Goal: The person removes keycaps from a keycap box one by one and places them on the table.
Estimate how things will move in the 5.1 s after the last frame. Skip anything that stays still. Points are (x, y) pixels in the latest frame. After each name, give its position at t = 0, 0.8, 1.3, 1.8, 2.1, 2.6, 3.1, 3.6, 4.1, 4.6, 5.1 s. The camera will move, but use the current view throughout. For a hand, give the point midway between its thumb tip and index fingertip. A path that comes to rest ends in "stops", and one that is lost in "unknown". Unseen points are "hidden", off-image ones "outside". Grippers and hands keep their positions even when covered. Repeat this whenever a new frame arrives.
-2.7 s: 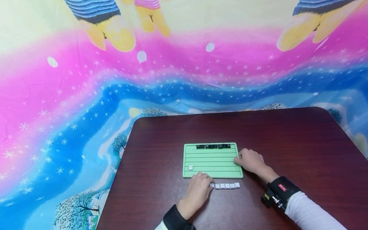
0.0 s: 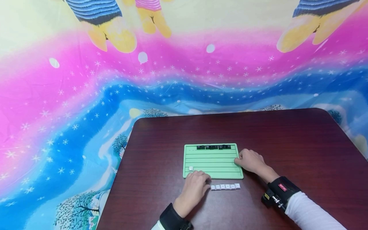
left hand: (212, 184) (208, 180) (205, 177) (202, 174) (199, 172) (197, 170) (196, 168) (195, 168) (195, 169) (196, 168) (198, 170)

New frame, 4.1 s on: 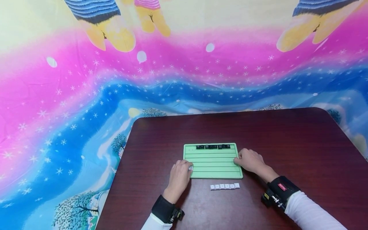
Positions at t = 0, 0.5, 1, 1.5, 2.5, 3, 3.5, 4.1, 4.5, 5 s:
white keycap: (191, 169) (191, 168) (193, 169) (197, 172) (203, 180) (205, 183) (205, 185) stops
left hand: (194, 168) (195, 168) (198, 170) (201, 172) (207, 181) (209, 184) (209, 187) (210, 188) (210, 189) (212, 181)

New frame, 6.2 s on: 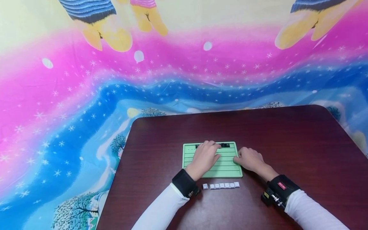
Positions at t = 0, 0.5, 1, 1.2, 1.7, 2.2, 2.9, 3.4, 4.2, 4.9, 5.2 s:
left hand: (223, 152) (226, 146) (230, 146) (230, 146) (230, 145) (230, 146) (230, 145) (230, 145) (232, 145) (231, 149) (232, 151)

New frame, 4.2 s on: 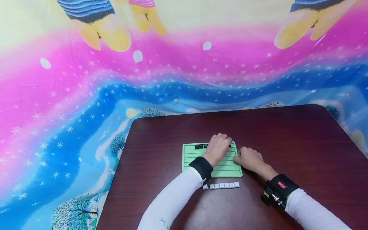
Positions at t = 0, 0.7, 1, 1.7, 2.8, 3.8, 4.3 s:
black keycap: (230, 146) (229, 149) (229, 150) (230, 157) (237, 178) hidden hidden
left hand: (232, 145) (231, 149) (231, 151) (234, 157) (240, 180) (241, 192) (240, 194)

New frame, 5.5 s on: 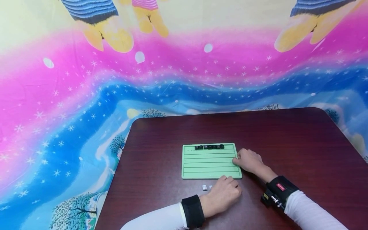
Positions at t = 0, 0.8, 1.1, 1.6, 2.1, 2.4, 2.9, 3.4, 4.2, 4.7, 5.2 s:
left hand: (239, 194) (234, 172) (231, 165) (229, 158) (227, 153) (225, 151) (223, 148) (224, 146) stops

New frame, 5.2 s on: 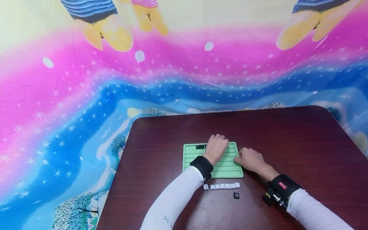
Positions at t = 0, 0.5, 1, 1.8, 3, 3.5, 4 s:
black keycap: hidden hidden (225, 146) (224, 149) (224, 153) (224, 157) (227, 163)
left hand: (227, 144) (229, 146) (227, 147) (228, 150) (229, 155) (230, 158) (232, 164)

